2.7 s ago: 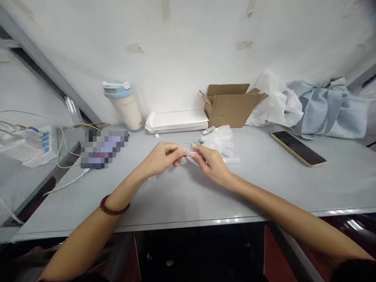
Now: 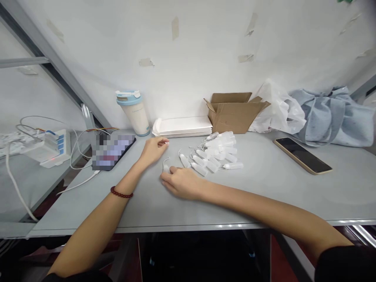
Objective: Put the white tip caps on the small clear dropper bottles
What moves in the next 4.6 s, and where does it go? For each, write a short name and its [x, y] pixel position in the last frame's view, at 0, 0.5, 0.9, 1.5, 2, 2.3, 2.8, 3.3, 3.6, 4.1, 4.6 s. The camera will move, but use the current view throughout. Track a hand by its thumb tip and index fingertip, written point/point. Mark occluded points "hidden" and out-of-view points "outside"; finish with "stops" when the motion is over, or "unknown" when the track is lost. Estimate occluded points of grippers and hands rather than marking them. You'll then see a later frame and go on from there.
small clear dropper bottle: [166, 170] [188, 159] [188, 161] [187, 161] [187, 160] [187, 161] [190, 154] [197, 157] [200, 158] [198, 154] [205, 145]
white tip cap: [167, 143] [185, 149] [185, 153] [185, 153] [185, 152] [185, 153] [186, 153] [191, 156] [194, 155] [193, 153] [201, 144]
left hand: [170, 144]/[170, 143] [187, 149]/[184, 147] [189, 154]/[187, 154] [187, 155]/[187, 149] [188, 149]/[184, 157] [188, 153]/[188, 155] [189, 151]/[187, 161] [194, 153]/[192, 163] [195, 158]/[196, 159] [193, 156]/[195, 154] [187, 144]/[187, 148]
right hand: [164, 183]/[165, 180] [194, 165]/[188, 164] [195, 168]/[188, 168] [195, 165]/[189, 167] [195, 163]/[191, 167] [196, 158]/[195, 162] [199, 161]/[192, 159] [199, 154]/[198, 158] [199, 153]/[206, 162] [196, 154]/[195, 154] [208, 142]/[205, 145]

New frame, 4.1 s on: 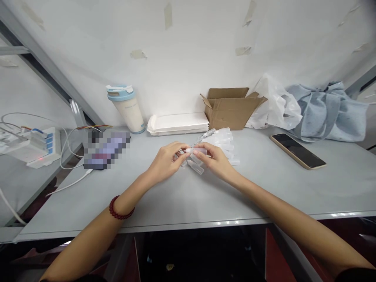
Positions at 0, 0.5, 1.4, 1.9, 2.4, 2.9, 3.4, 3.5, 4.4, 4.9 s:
small clear dropper bottle: [194, 151] [201, 142] [199, 148] [199, 150] [197, 155] [196, 156] [194, 155] [193, 156] [173, 140] [169, 142]
white tip cap: [189, 150] [197, 141] [194, 146] [194, 148] [193, 153] [192, 155] [190, 154] [189, 156] [166, 138] [162, 142]
left hand: [190, 154]/[192, 151] [183, 141]/[183, 146] [188, 146]/[187, 154] [187, 149]/[185, 158] [187, 154]/[185, 163] [188, 155]/[185, 163] [185, 154]/[181, 162] [186, 156]/[181, 164] [162, 138]/[161, 144] [157, 144]/[158, 142]
right hand: [193, 151]/[192, 152] [205, 138]/[201, 142] [200, 143]/[199, 150] [199, 144]/[199, 152] [197, 149]/[198, 156] [197, 151]/[197, 159] [196, 150]/[195, 159] [195, 152]/[195, 161] [185, 170]/[181, 155] [179, 180]/[179, 168]

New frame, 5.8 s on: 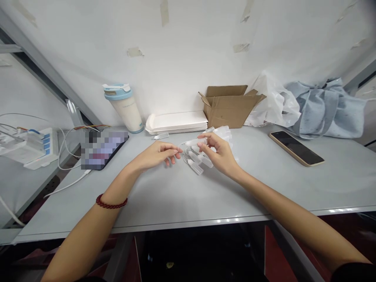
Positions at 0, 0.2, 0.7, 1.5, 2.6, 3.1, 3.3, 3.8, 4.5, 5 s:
small clear dropper bottle: [194, 143] [197, 142] [194, 145] [194, 146] [194, 147] [193, 148] [193, 148] [193, 147] [193, 149] [182, 137]
left hand: [181, 151]/[183, 155] [182, 152]/[181, 156] [184, 149]/[180, 158] [184, 149]/[182, 156] [184, 151]/[182, 157] [185, 152]/[183, 160] [186, 153]/[183, 159] [184, 152]/[184, 152] [184, 153]/[182, 158] [172, 142]/[170, 146]
right hand: [199, 143]/[197, 139] [201, 140]/[199, 138] [200, 140]/[198, 140] [199, 141]/[197, 141] [199, 143]/[197, 143] [198, 146]/[195, 146] [197, 146]/[195, 146] [199, 144]/[196, 143] [198, 147]/[195, 148] [191, 159]/[194, 143]

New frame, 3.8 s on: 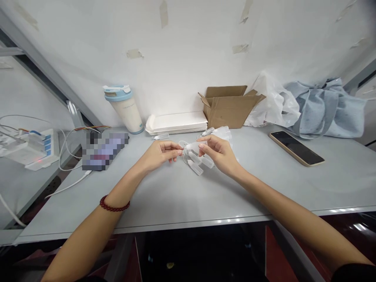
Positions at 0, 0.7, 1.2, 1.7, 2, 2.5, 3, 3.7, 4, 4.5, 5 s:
small clear dropper bottle: [193, 147] [193, 149] [182, 138] [167, 140] stops
small clear dropper bottle: [195, 168] [195, 168] [195, 168] [190, 166] [189, 166] [197, 150] [197, 150] [196, 154] [195, 155] [195, 156] [191, 164]
left hand: [184, 153]/[184, 152] [183, 153]/[182, 158] [172, 143]/[170, 147] [159, 145]/[158, 152] [161, 144]/[160, 151] [180, 148]/[181, 145] [186, 150]/[185, 154] [188, 151]/[187, 156] [189, 152]/[187, 157] [190, 155]/[188, 160] [192, 170]/[196, 174]
right hand: [198, 144]/[196, 143] [198, 147]/[195, 148] [191, 160]/[194, 143] [189, 170]/[191, 163] [191, 170]/[191, 166] [198, 147]/[197, 148] [198, 144]/[199, 149] [195, 146]/[199, 152] [195, 147]/[198, 151] [195, 149]/[197, 151] [190, 157]/[191, 155]

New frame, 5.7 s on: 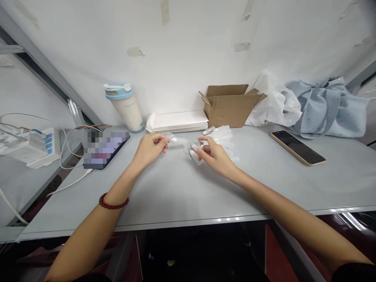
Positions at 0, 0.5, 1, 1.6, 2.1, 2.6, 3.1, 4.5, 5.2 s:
small clear dropper bottle: [196, 157] [195, 157] [191, 152] [198, 148] [197, 148] [197, 148] [197, 148] [198, 150] [195, 149]
left hand: [171, 139]/[169, 146] [163, 149]/[160, 155] [174, 149]/[175, 150] [186, 155]/[184, 161] [187, 154]/[184, 161] [187, 154]/[185, 161] [188, 155]/[185, 162] [188, 156]/[188, 158] [185, 151]/[184, 155]
right hand: [195, 148]/[195, 142] [195, 162]/[193, 156] [198, 150]/[193, 149] [203, 139]/[201, 148] [203, 138]/[203, 150] [203, 138]/[202, 149] [203, 139]/[205, 150] [201, 141]/[206, 153] [198, 143]/[199, 154]

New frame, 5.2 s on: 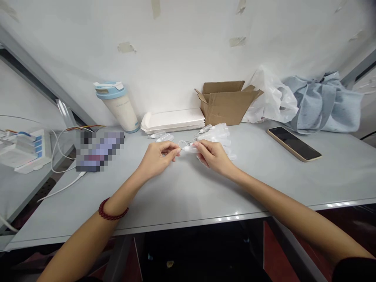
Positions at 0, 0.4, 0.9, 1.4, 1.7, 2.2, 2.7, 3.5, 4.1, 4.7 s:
small clear dropper bottle: [190, 149] [168, 141] [172, 143] [175, 142] stops
left hand: [181, 151]/[180, 155] [160, 143]/[161, 147] [161, 150]/[159, 157] [174, 147]/[174, 149] [178, 147]/[177, 152] [180, 149]/[180, 153] [181, 150]/[181, 155] [182, 153]/[182, 158] [182, 150]/[179, 157] [181, 147]/[180, 158]
right hand: [194, 142]/[195, 154] [197, 148]/[193, 144] [196, 154]/[193, 155] [195, 142]/[193, 140] [195, 140]/[195, 140] [195, 141]/[194, 142] [193, 144]/[191, 145] [193, 147]/[190, 148] [194, 143]/[192, 146] [194, 143]/[192, 146]

